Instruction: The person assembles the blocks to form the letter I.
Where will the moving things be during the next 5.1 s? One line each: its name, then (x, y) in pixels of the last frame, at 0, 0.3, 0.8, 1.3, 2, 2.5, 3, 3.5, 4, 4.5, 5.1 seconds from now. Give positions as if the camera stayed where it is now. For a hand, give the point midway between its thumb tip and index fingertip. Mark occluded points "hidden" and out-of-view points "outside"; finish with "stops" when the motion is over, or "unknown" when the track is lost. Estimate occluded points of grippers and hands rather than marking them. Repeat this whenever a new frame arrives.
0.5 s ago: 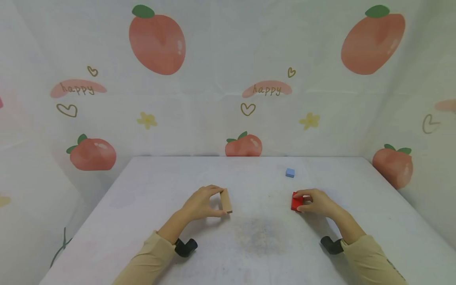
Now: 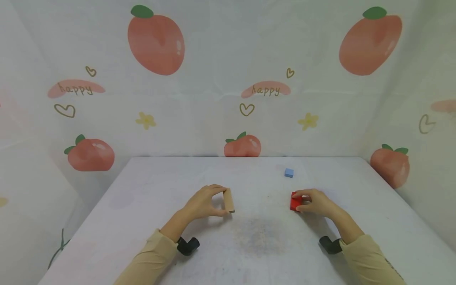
tan wooden block: (229, 200) (231, 200) (235, 201) (237, 201) (241, 200) (244, 200) (247, 199) (248, 199) (251, 198) (254, 200) (256, 202)
left hand: (226, 203) (228, 203) (232, 203) (234, 203) (238, 203) (241, 202) (244, 202) (246, 201) (249, 200) (252, 202) (254, 204)

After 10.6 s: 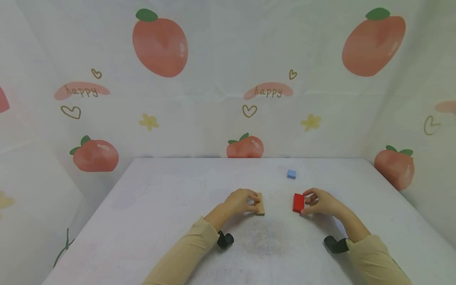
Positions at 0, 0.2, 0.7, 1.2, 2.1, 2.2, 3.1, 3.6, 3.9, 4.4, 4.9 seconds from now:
red rectangular block: (299, 203) (299, 203) (298, 203) (298, 202) (295, 202) (295, 202) (289, 204) (284, 205) (281, 207) (278, 209) (276, 212)
right hand: (302, 206) (302, 206) (302, 207) (301, 206) (299, 206) (298, 205) (291, 207) (286, 208) (283, 209) (280, 212) (278, 215)

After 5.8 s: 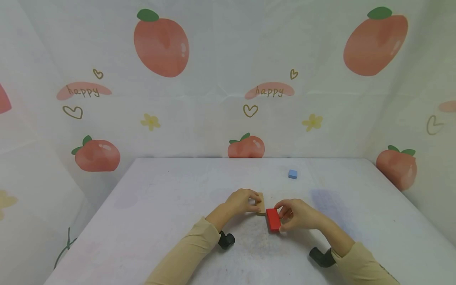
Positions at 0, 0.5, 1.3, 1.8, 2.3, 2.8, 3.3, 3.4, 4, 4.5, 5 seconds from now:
red rectangular block: (273, 219) (271, 222) (268, 225) (266, 226) stops
right hand: (276, 222) (275, 224) (271, 227) (269, 229) (267, 228) stops

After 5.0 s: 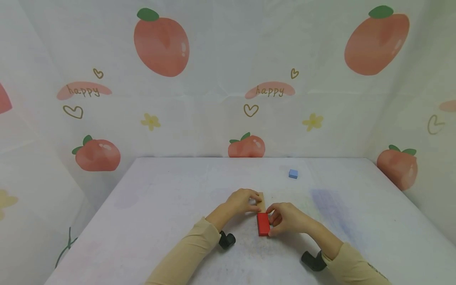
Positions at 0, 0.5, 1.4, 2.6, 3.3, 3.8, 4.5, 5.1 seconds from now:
right hand: (266, 226) (266, 225) (266, 226) (295, 184) (298, 176) stops

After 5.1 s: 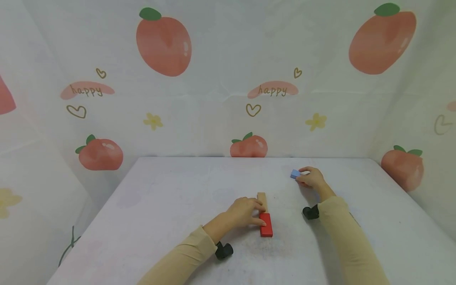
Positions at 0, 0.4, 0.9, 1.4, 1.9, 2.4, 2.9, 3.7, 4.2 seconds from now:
small blue block: (295, 174) (296, 174) (293, 176) (290, 177) (284, 179) (280, 180) (277, 182) (272, 184) (269, 185)
right hand: (298, 176) (298, 176) (296, 177) (293, 179) (286, 180) (283, 181) (279, 182) (274, 185) (271, 186)

